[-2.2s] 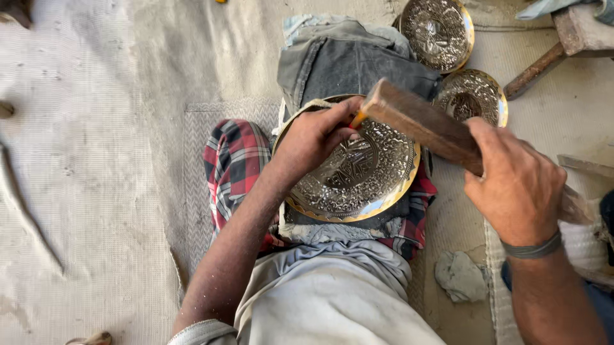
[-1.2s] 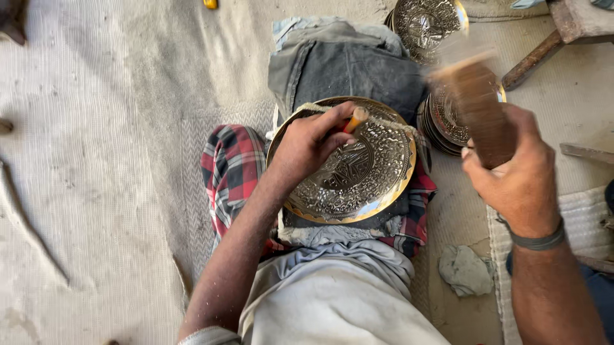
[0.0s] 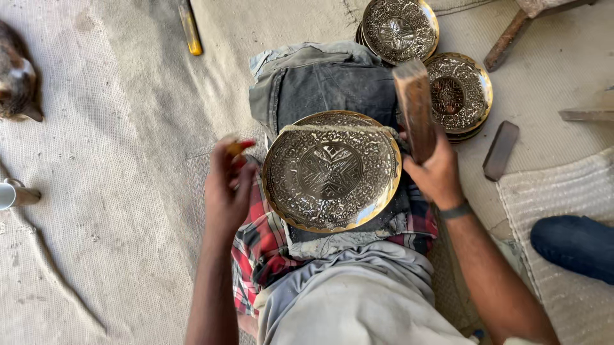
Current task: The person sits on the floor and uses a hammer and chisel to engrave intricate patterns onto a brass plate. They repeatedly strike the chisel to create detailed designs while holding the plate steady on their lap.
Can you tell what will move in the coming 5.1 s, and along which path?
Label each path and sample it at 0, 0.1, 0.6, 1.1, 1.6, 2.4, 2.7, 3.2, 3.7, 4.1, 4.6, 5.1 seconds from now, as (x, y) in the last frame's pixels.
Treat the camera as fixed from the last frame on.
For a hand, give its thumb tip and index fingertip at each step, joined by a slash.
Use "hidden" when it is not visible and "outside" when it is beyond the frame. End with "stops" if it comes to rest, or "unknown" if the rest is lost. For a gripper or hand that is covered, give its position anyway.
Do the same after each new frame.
wooden mallet bar: (418, 120) (413, 110) (396, 88) (432, 135) (447, 109) (434, 118) (446, 126) (428, 123) (437, 122) (450, 120) (442, 128) (452, 134)
orange-handled chisel: (235, 152) (272, 131) (269, 119) (313, 134) (315, 139) (324, 132) (318, 144) (328, 130) (338, 133) (337, 129) (337, 129) (344, 132)
left hand: (250, 169)/(236, 147) (272, 152)/(263, 125) (276, 134)/(261, 109) (332, 140)/(309, 118) (333, 138)/(314, 116) (335, 139)/(322, 113) (333, 139)/(323, 114) (336, 141)/(324, 110) (342, 146)/(336, 112) (342, 144)/(337, 111) (341, 143)/(339, 111) (348, 145)/(354, 114)
right hand: (403, 154)/(417, 127) (400, 140)/(413, 112) (386, 127)/(395, 92) (430, 165)/(445, 136) (458, 124)/(439, 76) (460, 138)/(445, 88) (459, 147)/(444, 98) (441, 148)/(444, 99) (454, 144)/(459, 101) (455, 158)/(460, 110) (458, 151)/(464, 109) (439, 170)/(453, 136)

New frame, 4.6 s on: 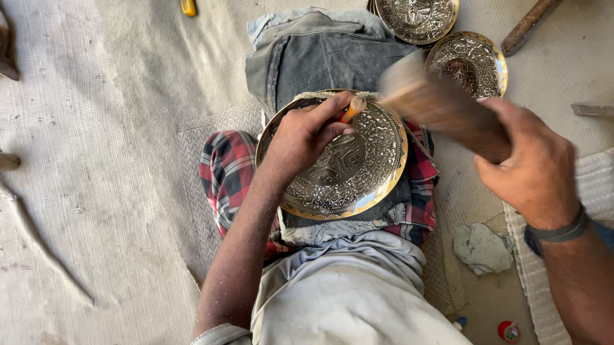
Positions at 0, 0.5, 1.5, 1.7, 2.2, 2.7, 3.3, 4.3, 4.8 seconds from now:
wooden mallet bar: (465, 120) (474, 127) (492, 144) (490, 145) (451, 138) (452, 150) (409, 132) (425, 128) (436, 126)
orange-handled chisel: (348, 115) (355, 118) (364, 121) (366, 122) (365, 118) (312, 125) (309, 140) hidden hidden
left hand: (351, 130)/(352, 94) (359, 133)/(368, 98) (361, 130)/(385, 102) (360, 129)/(385, 102) (361, 128)/(382, 101) (323, 140)/(303, 108) (323, 147)/(304, 124) (321, 147)/(309, 134) (323, 146)/(311, 131)
right hand: (479, 147)/(495, 101) (454, 165)/(475, 129) (450, 173)/(475, 146) (450, 173)/(474, 140) (450, 173)/(476, 144) (413, 186)/(435, 167) (417, 163)/(428, 120) (431, 130)/(404, 91) (453, 139)/(421, 94)

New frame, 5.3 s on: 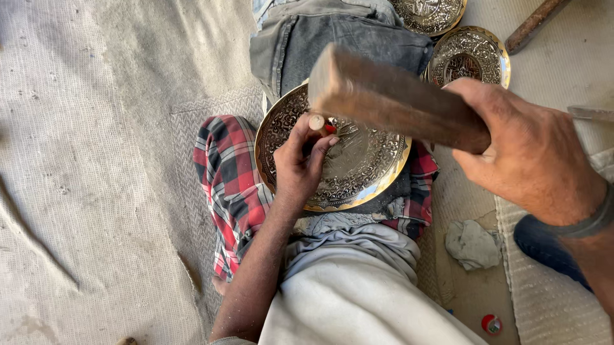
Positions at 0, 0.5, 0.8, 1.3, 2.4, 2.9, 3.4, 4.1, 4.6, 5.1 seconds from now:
wooden mallet bar: (436, 113) (451, 129) (456, 131) (442, 118) (431, 108) (441, 112) (439, 107) (450, 116) (438, 117) (429, 110)
orange-handled chisel: (319, 129) (321, 137) (323, 132) (312, 129) (307, 132) (311, 129) (314, 125) (315, 129) (315, 126) (316, 122)
left hand: (330, 140)/(318, 113) (332, 140)/(321, 109) (332, 140)/(322, 110) (327, 136)/(309, 110) (324, 133)/(303, 108) (322, 133)/(309, 116) (325, 132)/(313, 116) (327, 132)/(315, 116) (327, 134)/(315, 110) (325, 134)/(312, 106)
right hand: (465, 149)/(453, 90) (462, 148)/(450, 93) (468, 149)/(452, 98) (462, 145)/(452, 87) (451, 126)/(422, 68) (456, 129)/(428, 75) (465, 108)/(440, 73) (465, 122)/(442, 76) (455, 132)/(429, 83) (461, 139)/(437, 88)

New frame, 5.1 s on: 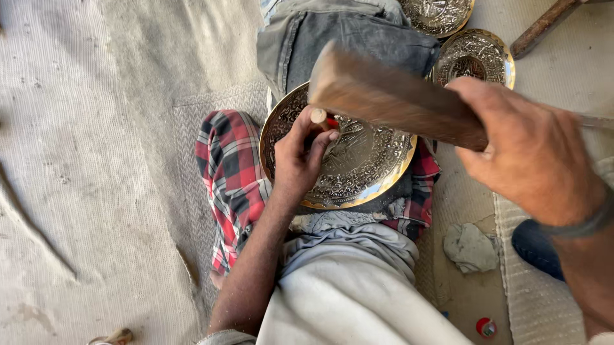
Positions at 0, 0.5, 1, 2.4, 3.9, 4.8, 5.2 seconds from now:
wooden mallet bar: (436, 113) (446, 113) (456, 127) (393, 154) (460, 118) (457, 123) (440, 102)
orange-handled chisel: (322, 124) (323, 126) (329, 129) (318, 64) hidden (319, 128) (326, 117)
left hand: (331, 135)/(319, 107) (334, 136)/(320, 106) (335, 138)/(322, 107) (342, 85)/(316, 50) (335, 132)/(326, 119) (332, 129)/(325, 111) (335, 131)/(326, 112)
right hand: (468, 142)/(445, 91) (469, 134)/(459, 90) (469, 143)/(457, 96) (378, 190)/(400, 169) (471, 129)/(461, 90) (481, 117)/(457, 84) (482, 123)/(466, 96)

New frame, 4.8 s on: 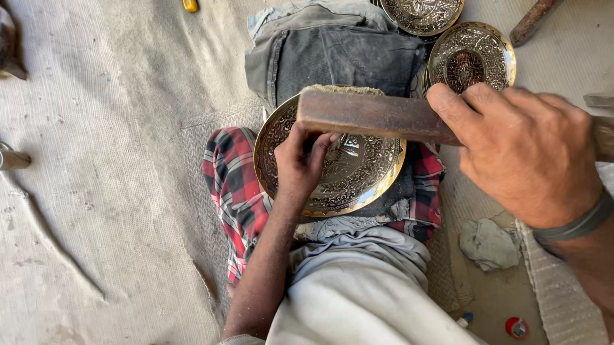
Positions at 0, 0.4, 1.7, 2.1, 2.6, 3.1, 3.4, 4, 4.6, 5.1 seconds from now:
wooden mallet bar: (446, 122) (426, 101) (442, 106) (447, 131) (435, 122) (454, 123) (445, 110) (458, 143) (441, 156) (474, 125)
orange-handled chisel: (313, 135) (319, 124) (321, 129) (323, 131) (324, 135) (327, 130) (327, 130) (328, 131) (343, 131) (347, 132)
left hand: (327, 135)/(318, 118) (329, 137)/(318, 119) (330, 139)/(318, 114) (330, 140)/(320, 116) (335, 139)/(323, 111) (335, 140)/(326, 113) (335, 142)/(328, 114) (334, 143)/(331, 115) (344, 151)/(349, 116) (348, 151)/(353, 115)
right hand: (472, 113)/(439, 82) (474, 118)/(452, 93) (453, 133)/(457, 85) (451, 137)/(437, 101) (455, 141)/(447, 89) (459, 138)/(448, 91) (463, 145)/(458, 94) (455, 159)/(447, 112) (430, 188)/(449, 154) (453, 154)/(466, 123)

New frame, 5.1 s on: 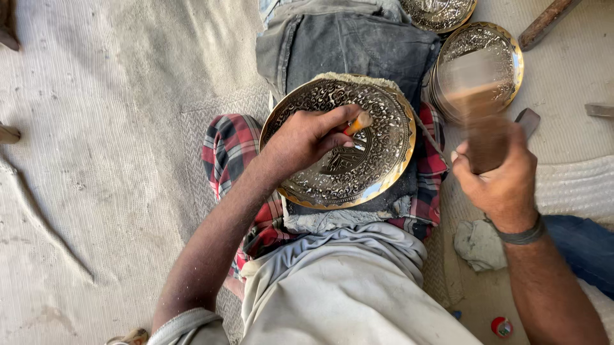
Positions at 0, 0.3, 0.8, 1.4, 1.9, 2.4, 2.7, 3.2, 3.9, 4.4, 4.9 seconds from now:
wooden mallet bar: (482, 125) (504, 116) (500, 115) (488, 113) (452, 144) (439, 146) (471, 123) (449, 137) (442, 131) (445, 136) (438, 133)
right hand: (458, 153)/(475, 123) (460, 172)/(475, 135) (456, 160)/(474, 127) (458, 154)/(480, 120) (458, 163)/(476, 124) (452, 173)/(469, 133) (459, 156)/(485, 121) (458, 160)/(471, 126) stops

